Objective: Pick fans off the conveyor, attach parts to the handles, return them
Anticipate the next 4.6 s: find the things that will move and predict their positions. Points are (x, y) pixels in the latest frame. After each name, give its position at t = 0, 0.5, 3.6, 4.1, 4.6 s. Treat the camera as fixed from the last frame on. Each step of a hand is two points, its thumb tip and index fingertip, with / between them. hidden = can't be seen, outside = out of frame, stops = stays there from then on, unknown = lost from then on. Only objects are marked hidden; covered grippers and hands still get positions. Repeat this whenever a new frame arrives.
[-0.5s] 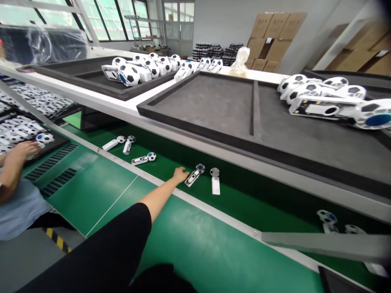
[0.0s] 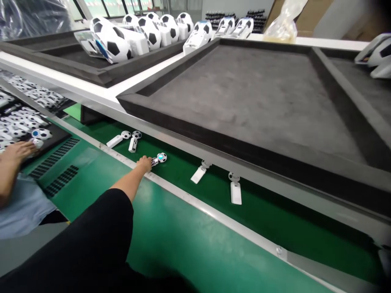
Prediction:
soccer-ball handheld fan: (157, 160) outside (223, 179) stops
soccer-ball handheld fan: (134, 141) (134, 141) (134, 141) (149, 180) outside
left hand: (156, 162)/(153, 159) outside/(211, 279) (164, 216)/(163, 215) unknown

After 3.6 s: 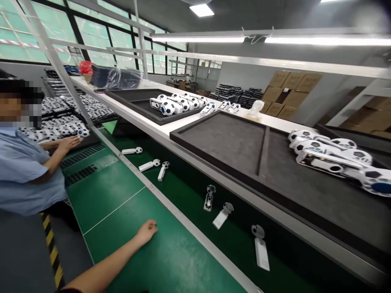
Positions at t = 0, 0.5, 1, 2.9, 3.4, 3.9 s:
soccer-ball handheld fan: (163, 170) (169, 197) (185, 280) (210, 222) (228, 223) (228, 223)
soccer-ball handheld fan: (149, 164) (149, 164) (149, 164) (149, 164) (170, 177) outside

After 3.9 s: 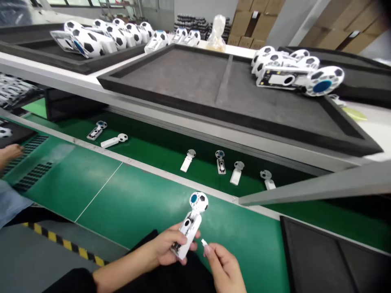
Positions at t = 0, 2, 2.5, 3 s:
soccer-ball handheld fan: (191, 225) (191, 161) stops
soccer-ball handheld fan: (114, 141) (114, 141) (138, 139) (192, 255)
small white plug: (204, 243) hidden hidden (204, 252)
left hand: (187, 244)/(197, 230) (150, 147)/(145, 142) (142, 148)/(140, 148) (185, 258)/(203, 229)

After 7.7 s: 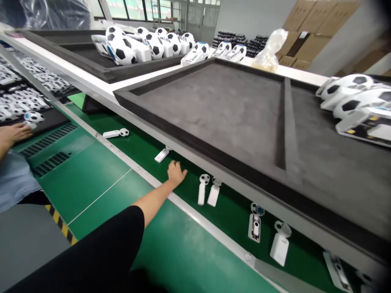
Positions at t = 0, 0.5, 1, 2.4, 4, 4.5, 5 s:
soccer-ball handheld fan: (162, 154) (166, 176) outside outside (209, 197) stops
soccer-ball handheld fan: (115, 133) (115, 133) (115, 133) (115, 133) (115, 133) (140, 157) outside

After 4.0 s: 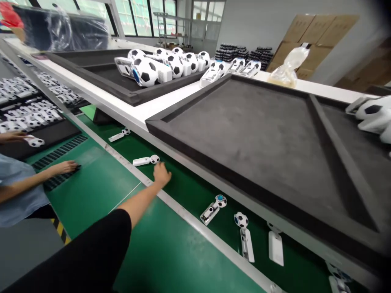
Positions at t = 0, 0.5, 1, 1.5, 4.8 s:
soccer-ball handheld fan: (146, 160) (154, 172) outside hidden (249, 226)
soccer-ball handheld fan: (119, 135) (119, 135) (119, 135) (119, 135) (143, 153)
left hand: (173, 172)/(169, 166) (158, 174)/(158, 172) outside unknown

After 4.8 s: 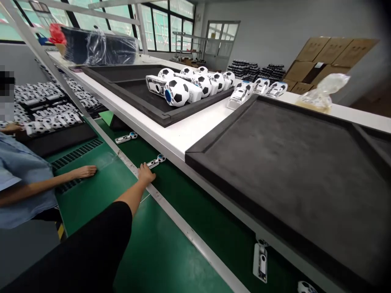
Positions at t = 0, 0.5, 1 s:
soccer-ball handheld fan: (155, 162) (171, 187) hidden
left hand: (156, 171)/(152, 165) (172, 191)/(173, 193) unknown

